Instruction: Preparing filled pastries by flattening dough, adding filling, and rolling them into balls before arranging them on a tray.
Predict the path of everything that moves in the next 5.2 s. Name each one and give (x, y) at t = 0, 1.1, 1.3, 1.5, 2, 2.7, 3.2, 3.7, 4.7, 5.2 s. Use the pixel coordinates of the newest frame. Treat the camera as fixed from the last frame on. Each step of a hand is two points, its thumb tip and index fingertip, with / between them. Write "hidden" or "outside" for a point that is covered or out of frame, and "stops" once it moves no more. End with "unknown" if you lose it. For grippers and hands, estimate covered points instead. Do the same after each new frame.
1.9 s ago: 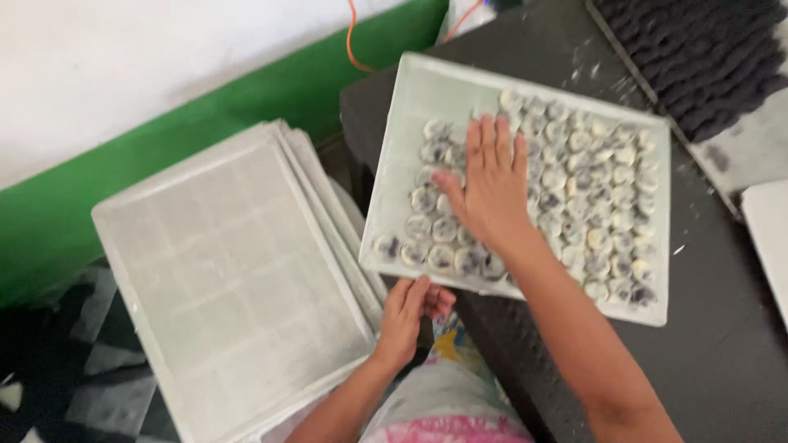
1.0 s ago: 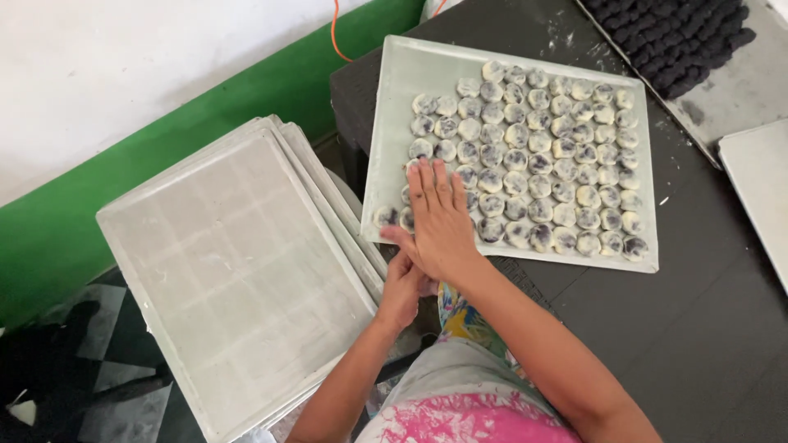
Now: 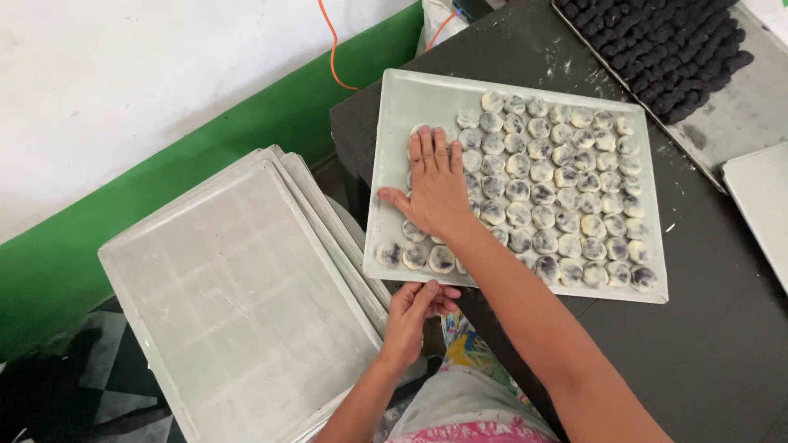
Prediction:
metal tray of filled pastries: (517, 185) (438, 152) (468, 172) stops
left hand: (434, 279)/(451, 286) (524, 364)/(526, 377) outside outside outside outside outside outside outside outside
right hand: (378, 191)/(416, 137) (638, 306)/(632, 294) outside outside outside outside outside outside outside outside

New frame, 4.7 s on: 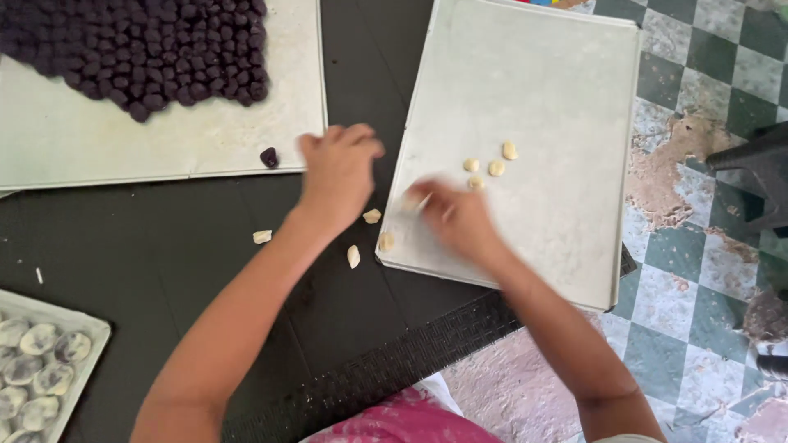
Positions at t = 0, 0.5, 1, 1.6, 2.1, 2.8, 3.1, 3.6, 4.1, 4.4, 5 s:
pale dough piece: (262, 236) (262, 236) (262, 236) (262, 236) (262, 236) (262, 236) (262, 236) (262, 236) (263, 236) (268, 246) (263, 282)
pale dough piece: hidden hidden hidden hidden hidden (289, 301) (270, 334) stops
pale dough piece: hidden hidden hidden (506, 181) (477, 256) (331, 310) (293, 329) (290, 329) (308, 313) stops
pale dough piece: (353, 256) (353, 256) (353, 256) (353, 256) (353, 256) (353, 256) (353, 256) (353, 256) (330, 264) (316, 268) (273, 290)
left hand: (396, 173)/(402, 168) (452, 164)/(453, 159) (497, 167)/(500, 168) (405, 195)/(410, 195) (399, 222)/(400, 210) (290, 320)/(286, 312) (251, 355)/(250, 350) (201, 372)/(195, 347) (248, 258)/(240, 242) (253, 256)/(249, 255) (205, 311)/(203, 287)
right hand: (427, 209)/(412, 191) (474, 185)/(478, 182) (515, 157)/(503, 140) (513, 175)/(513, 161) (487, 249)/(488, 239) (332, 329)/(328, 327) (289, 331)/(286, 332) (252, 279)/(242, 268) (293, 272)/(300, 242) (317, 259)/(318, 250) (244, 238)/(226, 219)

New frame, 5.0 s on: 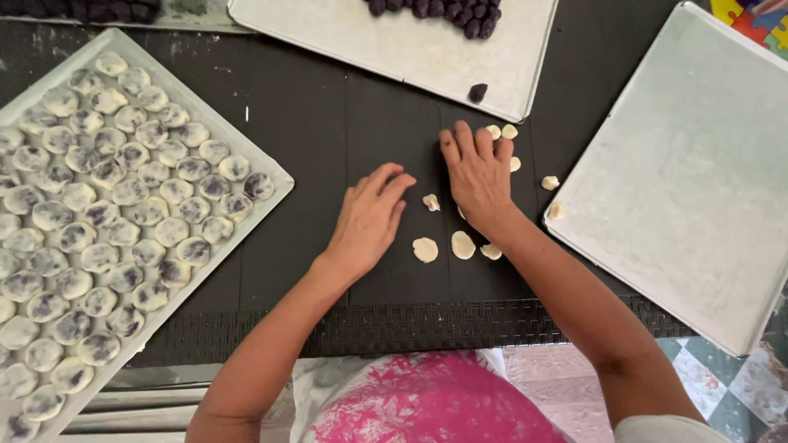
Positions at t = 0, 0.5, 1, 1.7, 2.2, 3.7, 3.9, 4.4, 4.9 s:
pale dough piece: (492, 155) (492, 152) (387, 165) (381, 237) stops
pale dough piece: (515, 164) (511, 157) (401, 197) stops
pale dough piece: (550, 182) (550, 182) (550, 182) (550, 182) (550, 182) (550, 182) (550, 182) (556, 181) (496, 187)
pale dough piece: (555, 210) (555, 210) (555, 210) (555, 210) (555, 210) (555, 210) (555, 210) (568, 209) (503, 238)
pale dough piece: (491, 251) (491, 251) (491, 251) (491, 251) (493, 255) hidden (445, 286) stops
pale dough piece: (500, 237) (500, 237) (500, 237) (500, 237) (499, 238) (490, 287) (487, 282) stops
left hand: (402, 205)/(414, 183) (481, 166)/(485, 158) (391, 169)/(391, 163) (340, 226)/(339, 204) (486, 265)/(479, 247) (418, 303)/(420, 278) (407, 292)/(413, 273) (556, 169)/(552, 165) (498, 178)/(492, 177)
right hand: (452, 156)/(446, 133) (501, 170)/(512, 154) (411, 197)/(411, 189) (351, 172)/(335, 148) (495, 241)/(503, 229) (422, 242)/(410, 212) (479, 229)/(491, 205) (564, 212)/(572, 204) (522, 182)/(519, 173)

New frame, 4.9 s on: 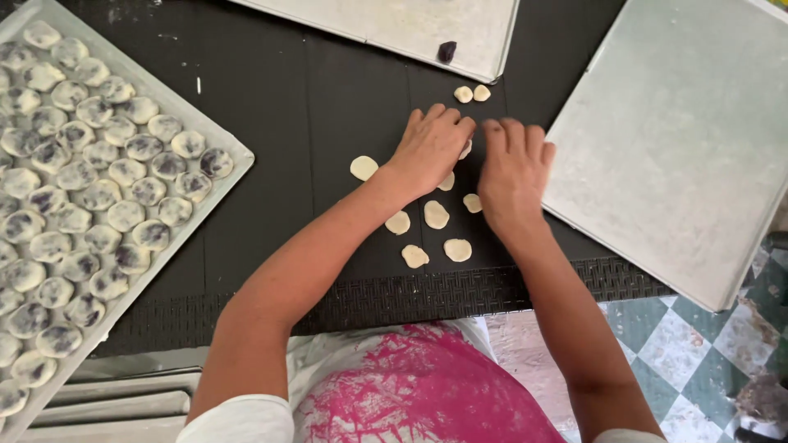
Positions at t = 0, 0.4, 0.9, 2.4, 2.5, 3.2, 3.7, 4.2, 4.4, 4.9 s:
purple filling ball: (447, 52) (447, 52) (447, 52) (447, 52) (447, 52) outside hidden hidden hidden hidden
left hand: (467, 140)/(462, 139) (444, 124)/(454, 118) (466, 91)/(462, 83) (346, 110)/(353, 85) (345, 113)/(352, 89) outside (420, 23)/outside (416, 18)/outside (414, 20)/outside (415, 25)/outside
right hand: (489, 142)/(485, 132) (482, 90)/(483, 58) (475, 93)/(487, 85) (367, 82)/(363, 58) (368, 90)/(368, 62) (453, 6)/outside outside outside outside outside

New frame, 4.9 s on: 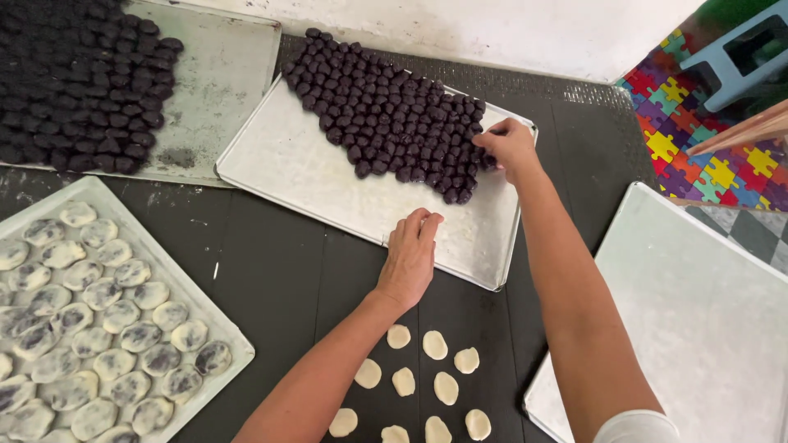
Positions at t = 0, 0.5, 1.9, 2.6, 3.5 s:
handful of purple filling balls: (486, 153) (484, 172) (428, 418) outside outside
left hand: (431, 243)/(440, 220) (431, 244)/(440, 222) outside/(416, 408) outside (359, 409)/(366, 381)
right hand: (475, 140)/(491, 135) (478, 158)/(487, 149) (432, 439)/(436, 392) outside (388, 386)/(391, 376)

